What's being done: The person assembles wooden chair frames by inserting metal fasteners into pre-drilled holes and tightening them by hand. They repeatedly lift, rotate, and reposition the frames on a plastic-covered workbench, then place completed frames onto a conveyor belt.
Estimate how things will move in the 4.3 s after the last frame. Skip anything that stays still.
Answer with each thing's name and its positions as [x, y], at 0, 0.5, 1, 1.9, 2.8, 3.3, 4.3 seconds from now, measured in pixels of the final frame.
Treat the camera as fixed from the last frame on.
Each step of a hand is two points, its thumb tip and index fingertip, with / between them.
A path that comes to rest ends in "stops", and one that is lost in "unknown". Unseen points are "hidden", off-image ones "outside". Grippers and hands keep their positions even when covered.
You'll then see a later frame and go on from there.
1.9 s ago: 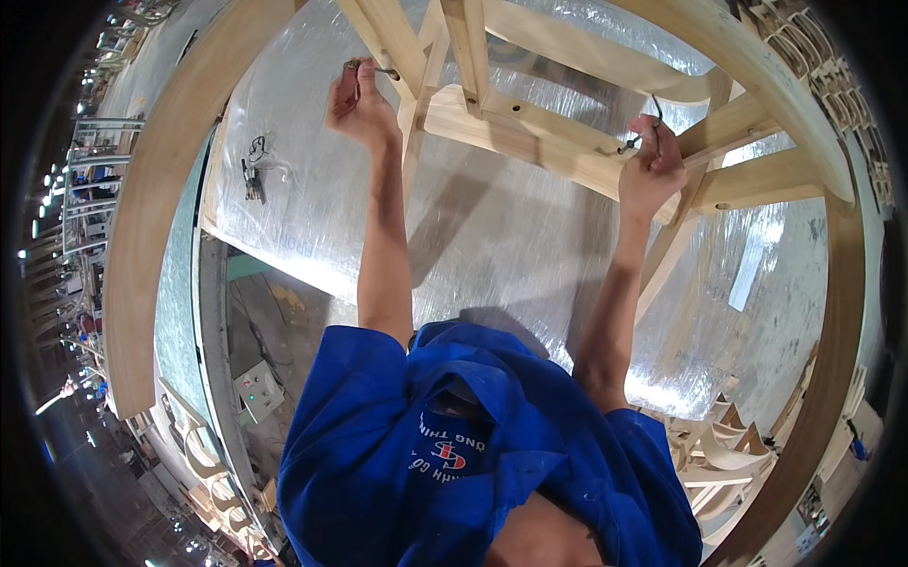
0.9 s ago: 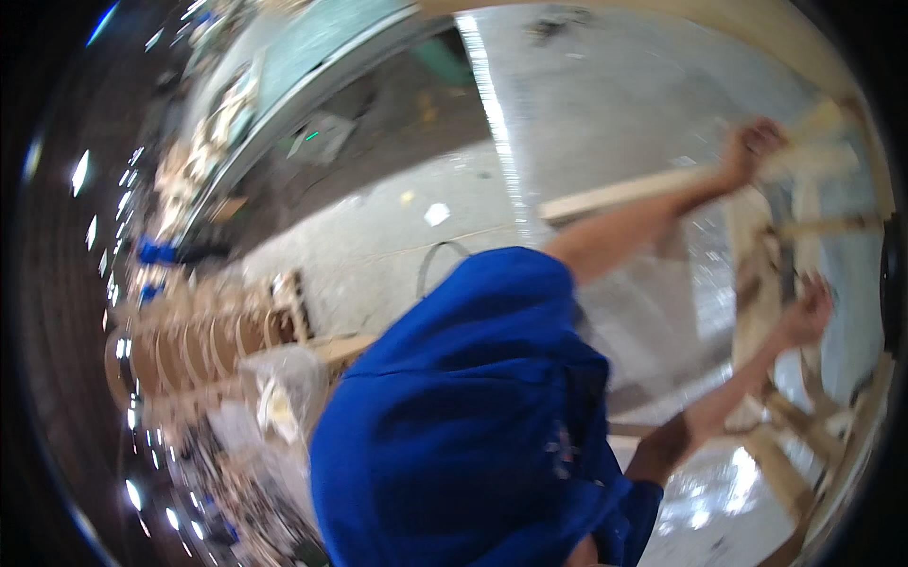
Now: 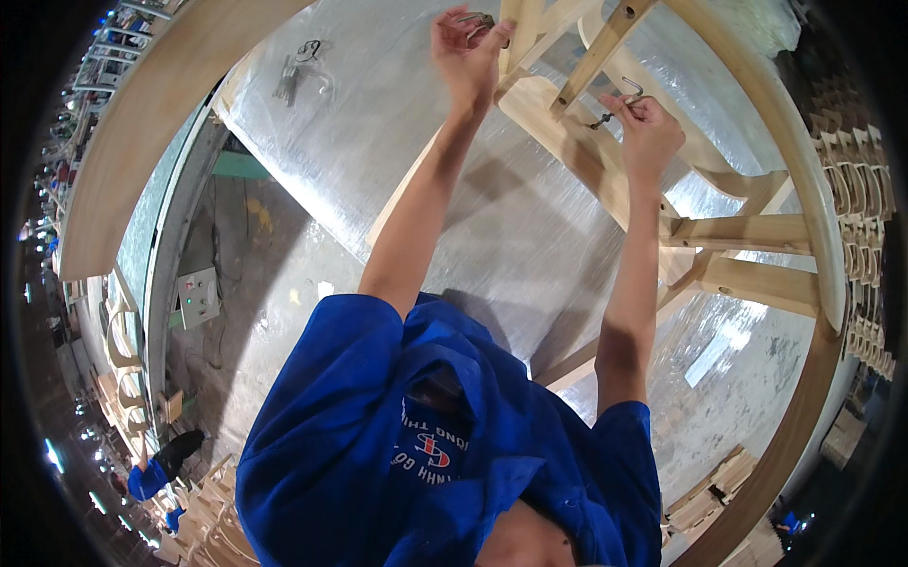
wooden chair front frame with legs: [745, 85] [745, 85] [745, 85] [745, 85] [745, 85] [745, 85] [731, 69]
metal T-handle bolt: [480, 24] [516, 27] [530, 20] [494, 23] [506, 37] [509, 31] [390, 133]
bent metal crank bolt: [617, 106] [635, 114] [644, 101] [618, 106] [630, 112] [629, 107] [385, 146]
left hand: [504, 23]/[492, 16] [515, 30]/[502, 15] [525, 31]/[510, 29] [500, 22]/[505, 16] [523, 40]/[513, 30] [510, 36]/[500, 37] [399, 125]/[394, 128]
right hand: [613, 100]/[620, 99] [618, 98]/[642, 108] [640, 97]/[644, 96] [619, 96]/[629, 109] [622, 105]/[634, 109] [622, 105]/[615, 106] [785, 466]/[791, 409]

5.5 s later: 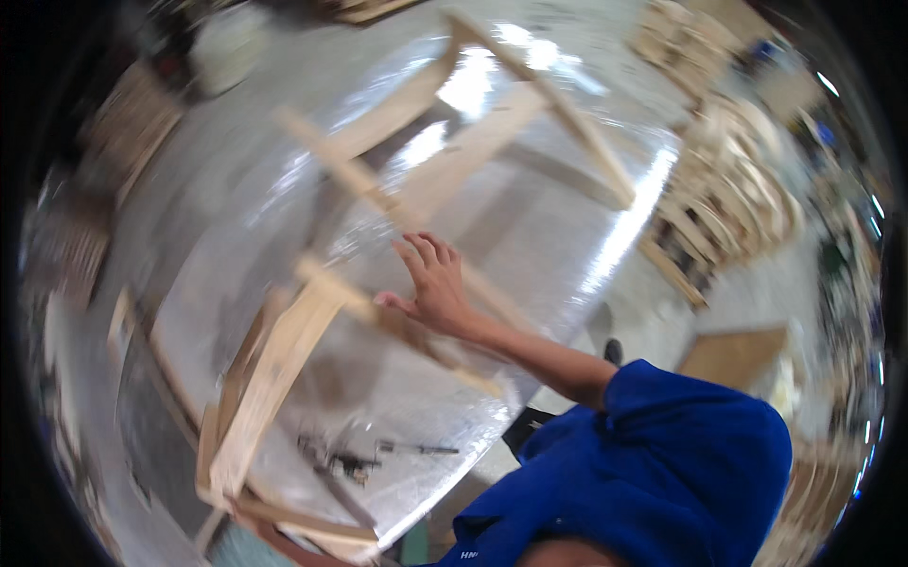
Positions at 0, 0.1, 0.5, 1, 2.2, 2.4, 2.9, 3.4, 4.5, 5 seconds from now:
wooden chair front frame with legs: [270, 390] [278, 333] [278, 333] [278, 333] hidden hidden hidden hidden hidden hidden
wooden chair back frame: [461, 156] [480, 146] [601, 164] [737, 216] [802, 156] [790, 163] [765, 164] [766, 165] [802, 200] [802, 200]
left hand: [223, 470]/[221, 456] [225, 452]/[217, 447] [552, 316]/[511, 288] [736, 237]/[726, 197] [819, 160]/[812, 148] [795, 164]/[785, 154] [759, 165]/[746, 157] [754, 165]/[743, 157] [802, 250]/[804, 250] [809, 388]/[809, 398]
right hand: [392, 291]/[410, 248] [448, 293]/[468, 260] [733, 239]/[711, 236] [834, 266]/[823, 267] [810, 218]/[815, 218] [797, 226]/[801, 225] [771, 228]/[772, 221] [768, 230]/[769, 224] [802, 379]/[799, 388] [807, 399]/[803, 401]

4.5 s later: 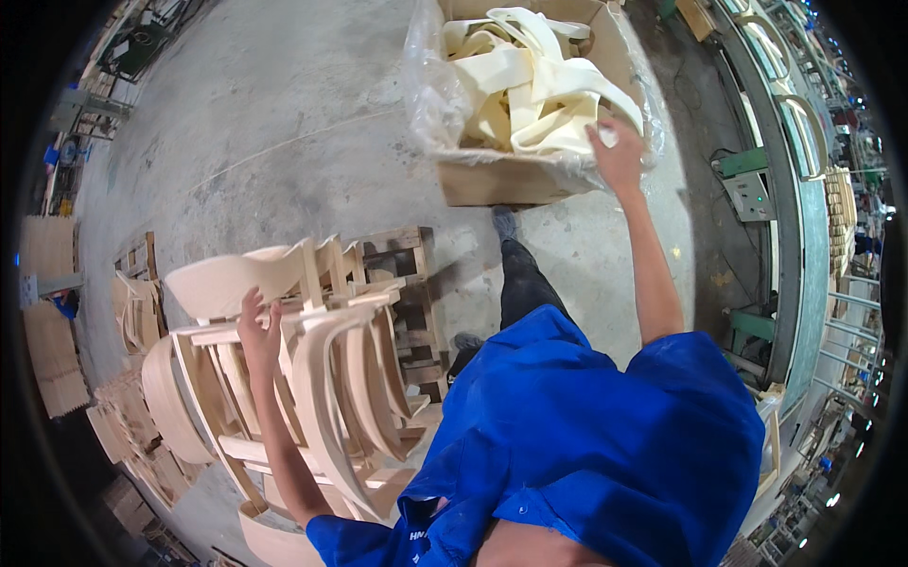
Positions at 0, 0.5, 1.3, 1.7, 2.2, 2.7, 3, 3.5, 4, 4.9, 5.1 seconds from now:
long white foam strip: [575, 120] [597, 83] [621, 57] [585, 41] [598, 53] [574, 50] [564, 58] [567, 31] [602, 54] [528, 80] [547, 45]
bunch of white foam pieces: hidden hidden [633, 60] [615, 37] [619, 43] [603, 34] [592, 49] [605, 18] [634, 25] [641, 46] [598, 21]
left hand: [279, 306]/[261, 289] [589, 83]/[590, 57] [608, 53]/[600, 52] [585, 46]/[578, 44] [598, 47]/[589, 48] [580, 55]/[561, 34] [578, 56]/[565, 52] [574, 6]/[569, 7] [603, 50]/[585, 45] [528, 77]/[520, 69] [557, 43]/[516, 23]
right hand: [587, 126]/[603, 122] [619, 87]/[617, 91] [623, 51]/[616, 60] [606, 40]/[602, 39] [605, 43]/[603, 42] [598, 43]/[597, 38] [596, 58]/[593, 49] [605, 19]/[596, 16] [633, 28]/[623, 20] [647, 35]/[644, 44] [599, 6]/[594, 15]

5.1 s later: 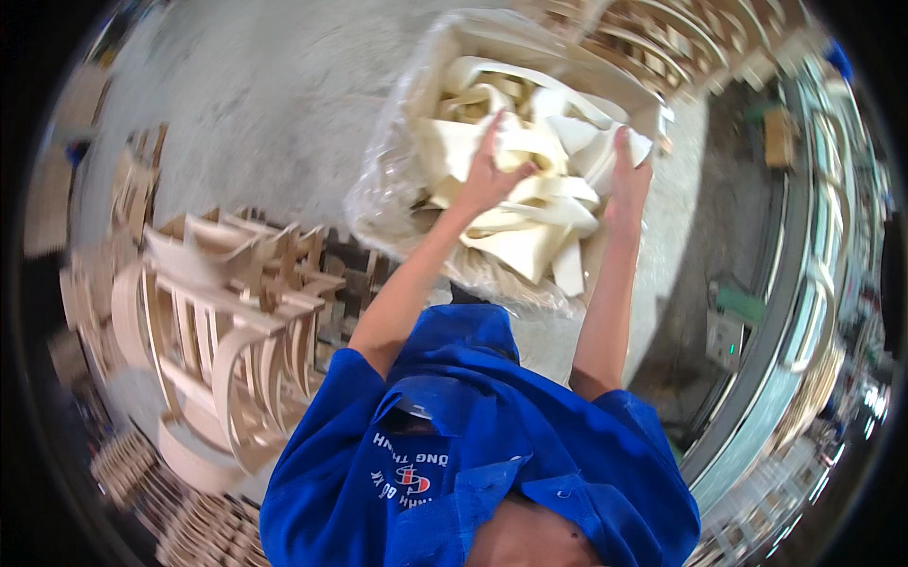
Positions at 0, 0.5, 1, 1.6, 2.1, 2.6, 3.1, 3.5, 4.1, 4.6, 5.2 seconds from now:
wooden chair back frame: [191, 397] [191, 397] [182, 403] [177, 386] [165, 389] [181, 381] [187, 376] [194, 382] [194, 382] [193, 400] [176, 419]
bunch of white foam pieces: [613, 149] [207, 359] [175, 363] [174, 348] [144, 348] [180, 314] [180, 313] [153, 402] [210, 497] [203, 497] [167, 466]
small white foam piece: hidden hidden [220, 304] [224, 306] hidden hidden hidden hidden hidden hidden [187, 358]
left hand: [528, 168]/[501, 116] [254, 318]/[234, 302] [208, 344]/[192, 330] [212, 336]/[204, 324] [157, 327]/[176, 311] [218, 310]/[218, 297] [217, 310]/[218, 302] [171, 386]/[179, 373] [211, 482]/[219, 487] [201, 481]/[210, 486] [173, 455]/[172, 464]
right hand: [623, 132]/[617, 134] [251, 298]/[258, 279] [214, 285]/[220, 276] [219, 294]/[222, 289] [174, 322]/[174, 316] [164, 268]/[167, 265] [157, 256]/[158, 249] [174, 378]/[174, 373] [228, 416]/[226, 409] [241, 423]/[240, 416] [176, 437]/[182, 432]

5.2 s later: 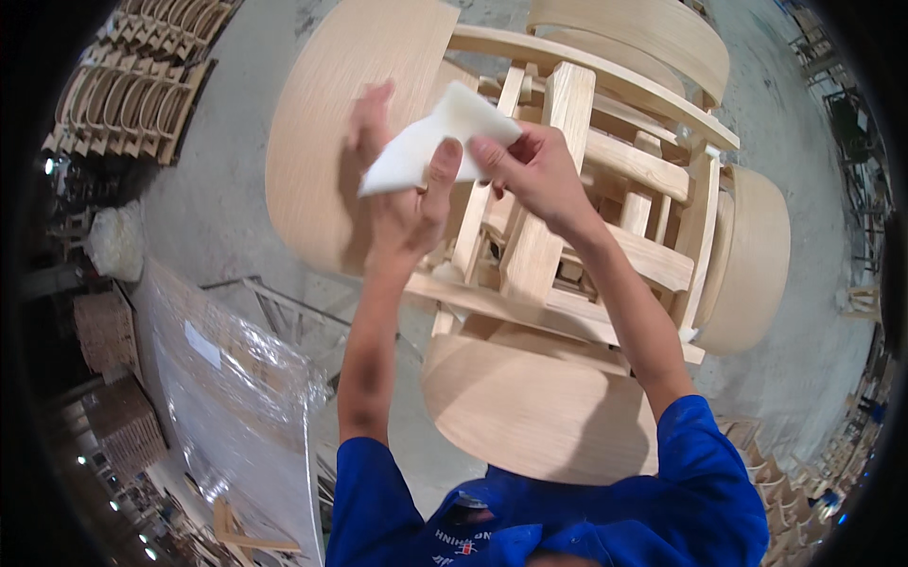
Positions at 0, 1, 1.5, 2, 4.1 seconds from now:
wooden chair back frame: [553, 177] [565, 162] [573, 167] [573, 167] hidden
bunch of white foam pieces: [437, 139] [520, 61] [522, 78] hidden hidden
left hand: [450, 143]/[368, 82] [344, 23]/[292, 43] [374, 46]/[323, 28] [633, 344]/[639, 327] outside
right hand: [480, 134]/[477, 142] [523, 69]/[531, 75] [515, 248]/[525, 240] [639, 564]/[641, 559] outside

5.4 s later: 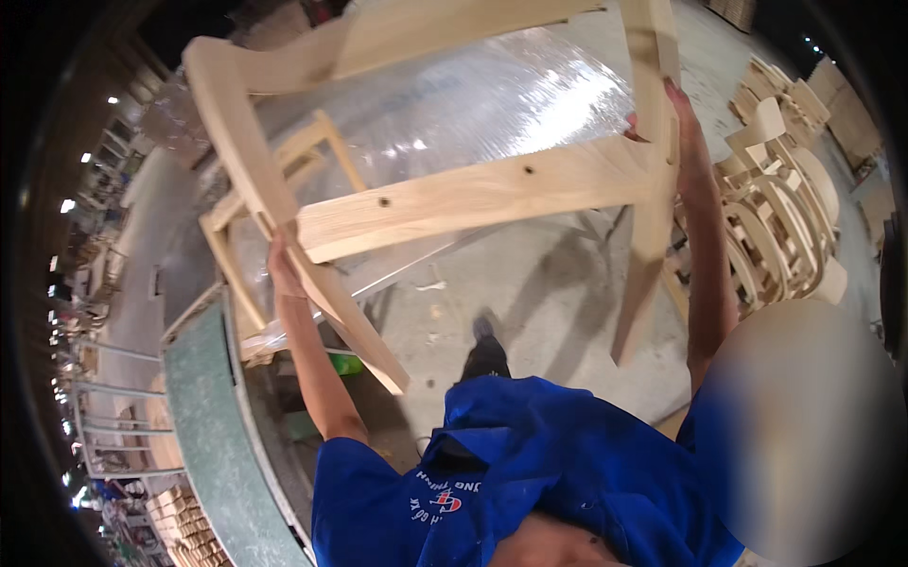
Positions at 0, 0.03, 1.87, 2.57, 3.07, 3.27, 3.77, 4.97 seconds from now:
wooden chair front frame with legs: [255, 191] [255, 191] [331, 19] [452, 16] [441, 30] [435, 37] [434, 55] [433, 32]
wooden chair back frame: [475, 198] [491, 189] [460, 108] stops
left hand: [264, 235]/[281, 217] [312, 220]/[332, 208] outside outside/[453, 1] [361, 70]/[355, 75] [366, 86]/[352, 92] [363, 172]/[363, 177] [339, 268]/[335, 277]
right hand: [682, 86]/[648, 92] [679, 87]/[653, 94] [506, 7]/outside [524, 19]/[524, 17] [528, 20]/[525, 19] [542, 31]/[540, 24] [565, 21]/[567, 15] [530, 22]/[536, 14]

